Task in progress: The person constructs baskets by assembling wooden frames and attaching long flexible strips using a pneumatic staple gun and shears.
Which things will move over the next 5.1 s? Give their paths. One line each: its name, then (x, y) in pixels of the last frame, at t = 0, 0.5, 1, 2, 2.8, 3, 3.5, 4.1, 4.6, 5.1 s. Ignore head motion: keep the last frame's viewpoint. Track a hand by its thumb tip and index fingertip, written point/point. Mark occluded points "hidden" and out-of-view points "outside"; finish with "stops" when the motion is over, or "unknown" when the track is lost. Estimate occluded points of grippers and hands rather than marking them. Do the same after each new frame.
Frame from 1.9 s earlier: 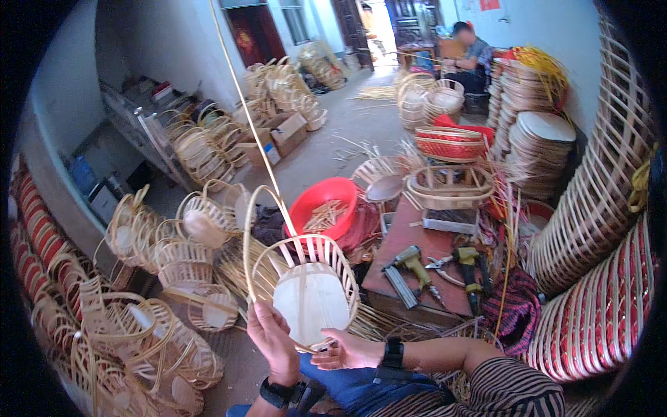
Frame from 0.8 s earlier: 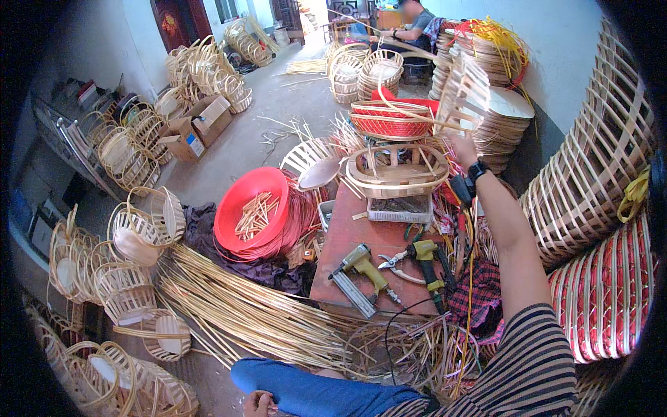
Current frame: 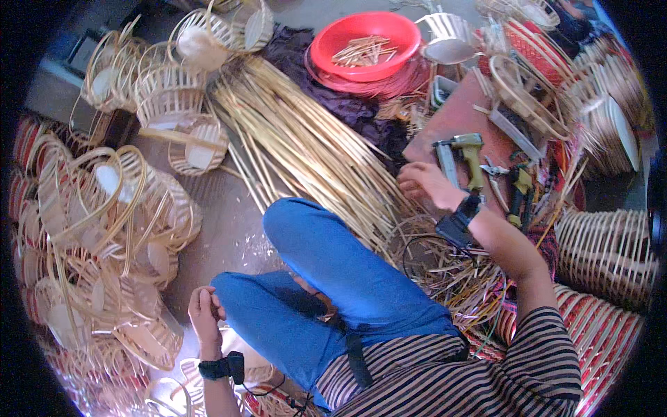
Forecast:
long flexible bamboo strip: hidden hidden hidden hidden hidden (313, 143) (324, 138) (238, 233) (254, 234) (207, 214)
left hand: (212, 282)/(222, 283) (203, 327)/(214, 325) (202, 329)/(214, 331) (195, 334)/(210, 334) (208, 315)/(221, 316) (215, 303)/(227, 304) (230, 271)/(231, 267) (183, 287)/(166, 274) (242, 271)/(239, 281) (219, 266)/(196, 256)
right hand: (409, 167)/(407, 168) (398, 211)/(399, 196) (385, 202)/(386, 191) (388, 169)/(389, 165) (375, 207)/(381, 200) (367, 200)/(368, 194) (430, 205)/(429, 208) (344, 147)/(360, 130) (354, 162)/(369, 164) (392, 129)/(392, 129)

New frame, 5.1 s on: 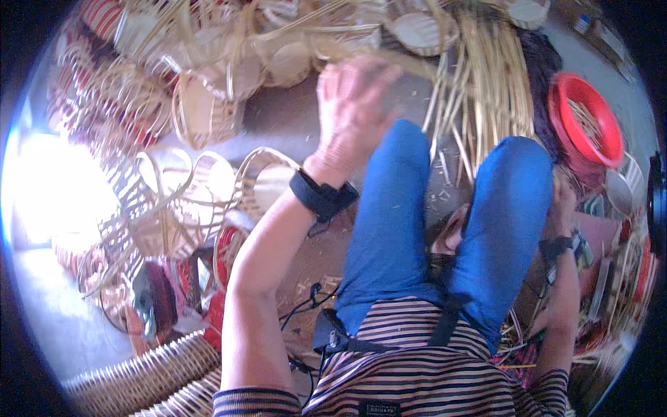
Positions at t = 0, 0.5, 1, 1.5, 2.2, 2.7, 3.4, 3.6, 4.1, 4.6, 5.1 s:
long flexible bamboo strip: (401, 63) (602, 68) (614, 127) (606, 124) (602, 116) (619, 100) (567, 67) (516, 57) (427, 14) outside (473, 55)
oval slatted basket frame with wooden base: (269, 190) (270, 202) (253, 197) (238, 184) (264, 200) (224, 182) (491, 130) (490, 172) (459, 149) (480, 163) (500, 180)
left hand: (394, 104)/(389, 74) (318, 229)/(310, 225) (306, 228)/(296, 225) (303, 230)/(294, 227) (289, 227)/(277, 225) (193, 179)/(194, 180) (449, 81)/(430, 75) (487, 114)/(461, 112) (433, 66)/(428, 53) (438, 162)/(449, 84) (473, 181)/(498, 106)
right hand: (557, 172)/(554, 171) (560, 125)/(564, 136) (525, 175)/(542, 180) (535, 175)/(551, 171) (576, 152)/(580, 146) (584, 158)/(586, 157) (549, 202)/(550, 190) (497, 193)/(501, 171) (417, 192)/(411, 203) (528, 240)/(526, 244) (570, 286)/(571, 292)

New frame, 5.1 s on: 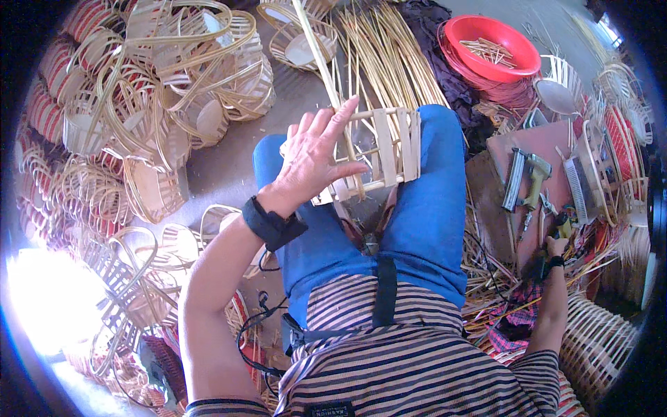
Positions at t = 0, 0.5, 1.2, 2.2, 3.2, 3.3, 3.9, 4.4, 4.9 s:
long flexible bamboo strip: (318, 57) (340, 61) (355, 74) (356, 76) (341, 57) (343, 50) (351, 56) (336, 57) (273, 52)
oval slatted basket frame with wooden base: (360, 151) (367, 148) (367, 154) (365, 153) (365, 154) (367, 160) (358, 176) (359, 175) (342, 156)
yellow-green pneumatic staple gun with black magazine: (563, 226) (519, 214) hidden (429, 216) (458, 187) (457, 178) (427, 168) (424, 160) (540, 229)
left hand: (369, 163)/(358, 87) (392, 149)/(379, 75) (396, 149)/(388, 79) (393, 147)/(387, 78) (387, 144)/(330, 67) (395, 149)/(343, 72) (393, 161)/(364, 87) (388, 156)/(351, 85) (294, 106)/(277, 67)
right hand: (550, 218)/(555, 224) (512, 233)/(511, 215) unknown

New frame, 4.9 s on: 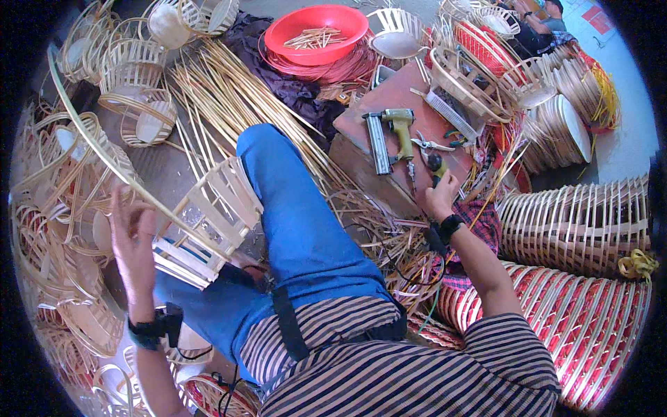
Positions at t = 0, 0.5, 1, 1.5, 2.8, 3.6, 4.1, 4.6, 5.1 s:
long flexible bamboo strip: (109, 165) (124, 140) (42, 298) (42, 273) (129, 144) (159, 57) (89, 127) (121, 149) (94, 124)
oval slatted basket frame with wooden base: (206, 224) (215, 234) (196, 206) (188, 232) (213, 199) (196, 206) (222, 202) (209, 203) (206, 216)
yellow-green pneumatic staple gun with black magazine: (439, 172) (451, 183) stops
left hand: (146, 204)/(119, 175) (88, 91)/(125, 80) (63, 280)/(91, 283) (73, 263)/(95, 251) (97, 245)/(116, 262) (180, 63)/(171, 43) (199, 75)/(212, 35) (285, 106)/(268, 103) (206, 159)/(218, 165)
right hand: (433, 178)/(450, 158) (403, 134)/(414, 112) (259, 237)/(257, 227) (199, 148)/(166, 124) (250, 37)/(275, 4) (341, 12)/(342, 16) (284, 58)/(273, 79) (273, 82)/(253, 82) (270, 177)/(247, 194)

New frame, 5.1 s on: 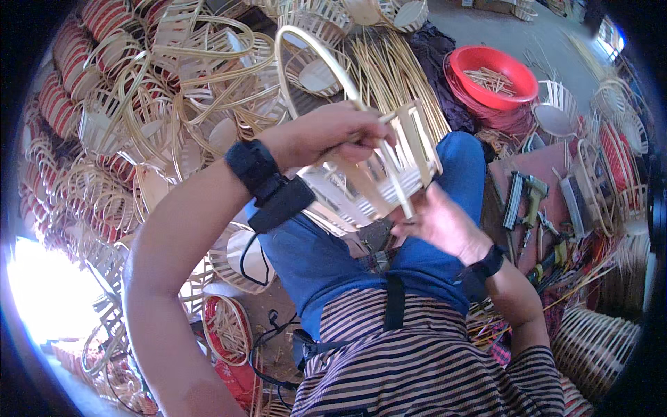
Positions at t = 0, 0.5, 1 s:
long flexible bamboo strip: (302, 36) (322, 71) (324, 63)
oval slatted basket frame with wooden base: (365, 172) (351, 187) (356, 173)
left hand: (399, 128)/(400, 139) (368, 158)/(370, 128) (351, 162)/(357, 116)
right hand: (436, 174)/(406, 176) (369, 209)/(355, 219) (431, 209)/(420, 216)

